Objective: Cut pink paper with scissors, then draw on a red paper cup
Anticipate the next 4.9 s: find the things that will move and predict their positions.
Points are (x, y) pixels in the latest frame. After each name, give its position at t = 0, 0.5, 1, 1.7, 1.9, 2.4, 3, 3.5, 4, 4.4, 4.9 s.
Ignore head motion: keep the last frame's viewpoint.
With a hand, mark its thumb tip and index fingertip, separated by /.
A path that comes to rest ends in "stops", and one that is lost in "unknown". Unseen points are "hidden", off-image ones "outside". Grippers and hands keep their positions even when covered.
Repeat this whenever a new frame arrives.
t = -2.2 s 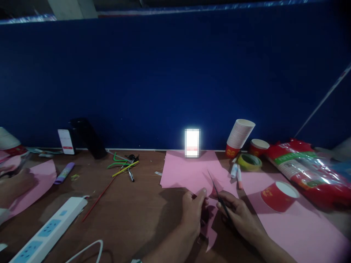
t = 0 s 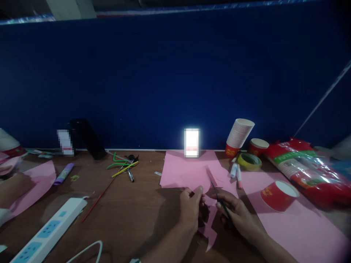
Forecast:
left hand: (203, 185)/(202, 194) (202, 185)/(201, 194) (204, 186)/(203, 193) (205, 188)/(204, 194) (203, 186)/(202, 193) (208, 194)/(208, 196) (203, 186)/(201, 190) (204, 186)/(202, 192) (199, 183)/(200, 192) stops

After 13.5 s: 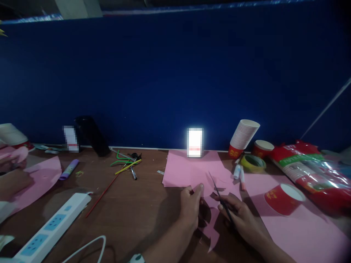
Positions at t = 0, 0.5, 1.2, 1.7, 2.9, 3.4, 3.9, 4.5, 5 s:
left hand: (204, 183)/(203, 191) (202, 182)/(201, 191) (200, 182)/(200, 189) (199, 181)/(199, 189) (202, 184)/(199, 184) (203, 182)/(200, 189) (206, 185)/(202, 193) stops

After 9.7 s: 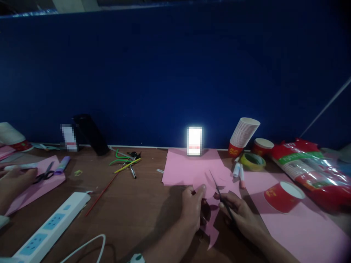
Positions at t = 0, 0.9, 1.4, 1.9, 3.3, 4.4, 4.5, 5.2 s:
left hand: (205, 183)/(203, 190) (205, 182)/(204, 187) (204, 181)/(203, 186) (205, 183)/(203, 190) (202, 181)/(202, 186) (203, 182)/(203, 187) (202, 182)/(202, 186) (203, 181)/(201, 184)

